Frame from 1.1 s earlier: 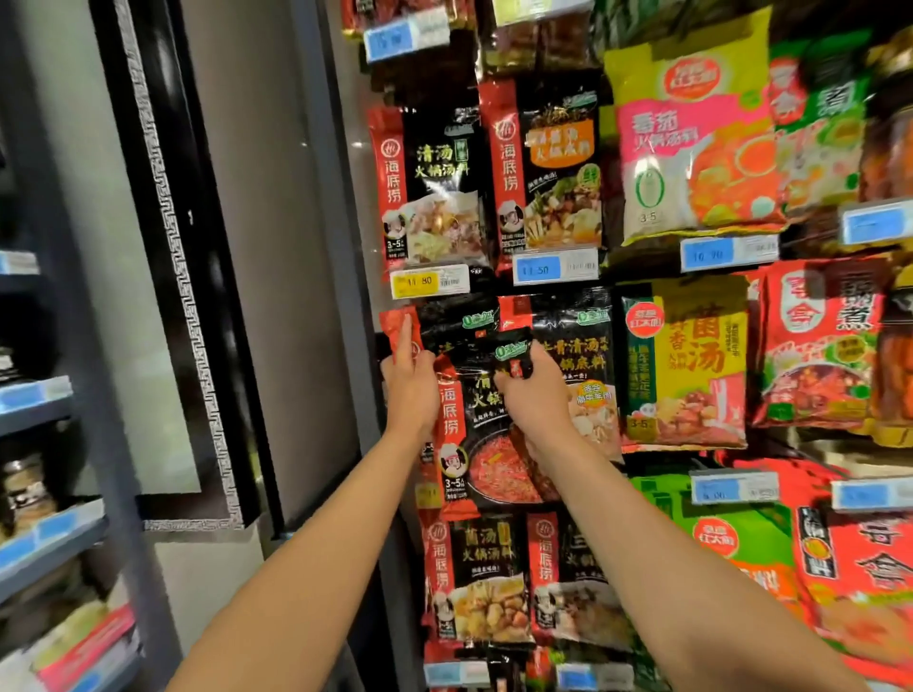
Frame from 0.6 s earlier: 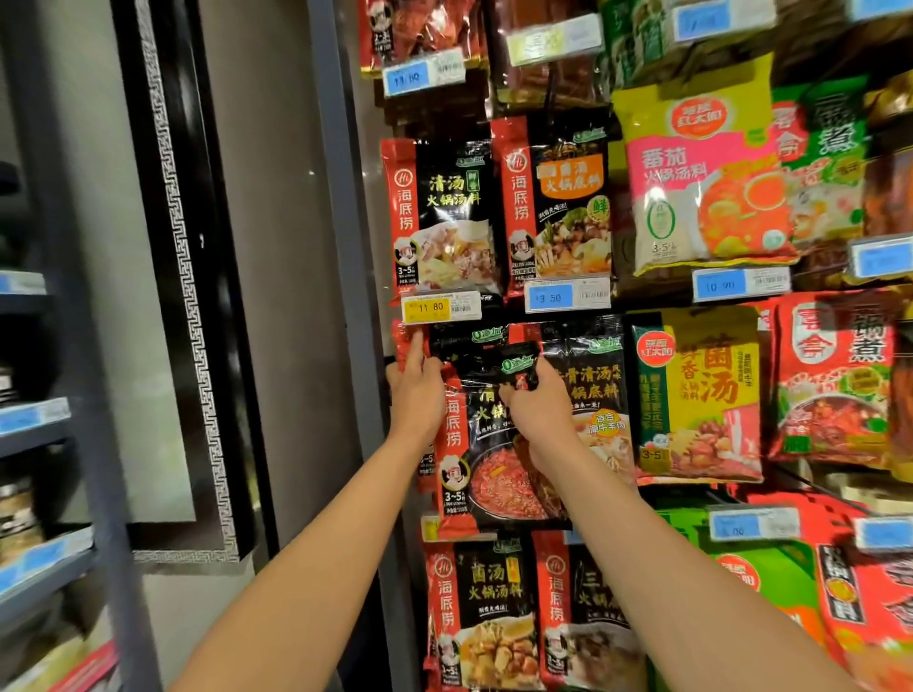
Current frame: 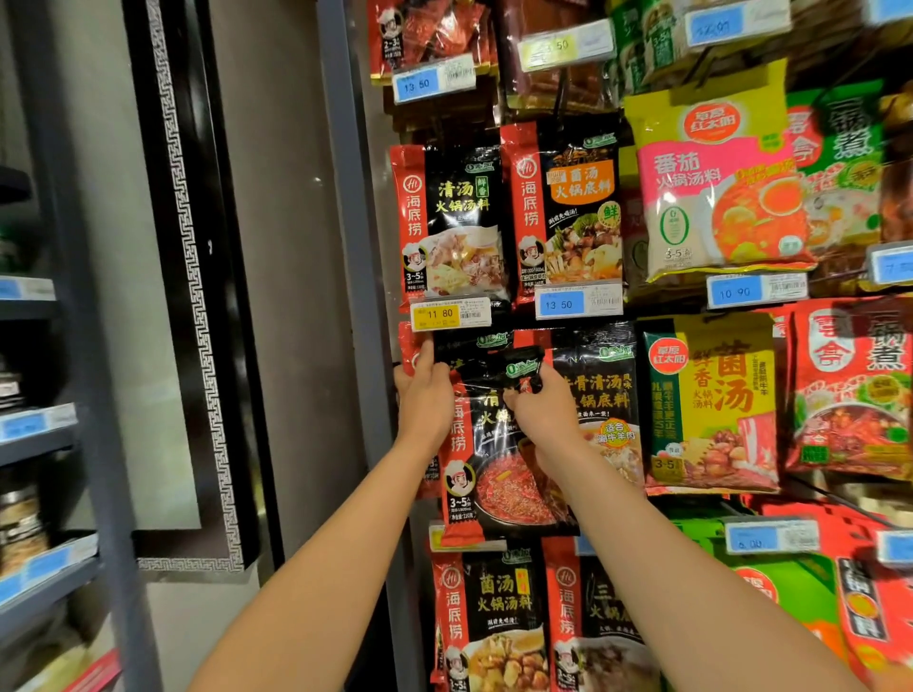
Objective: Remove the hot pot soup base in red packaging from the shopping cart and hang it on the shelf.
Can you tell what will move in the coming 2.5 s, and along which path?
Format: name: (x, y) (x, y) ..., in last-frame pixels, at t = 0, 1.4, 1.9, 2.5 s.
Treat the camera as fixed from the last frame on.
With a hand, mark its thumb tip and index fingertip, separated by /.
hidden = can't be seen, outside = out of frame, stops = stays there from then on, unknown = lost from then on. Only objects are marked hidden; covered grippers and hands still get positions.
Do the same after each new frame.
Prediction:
red and black hot pot soup base packet: (495, 448) (478, 421) (474, 419) (469, 407)
left hand: (436, 359)/(424, 329) (455, 381)/(430, 342) (449, 377)/(424, 343) (463, 415)/(423, 390)
right hand: (508, 392)/(516, 366) (501, 360)/(518, 339) (493, 365)/(508, 345) (502, 424)/(512, 401)

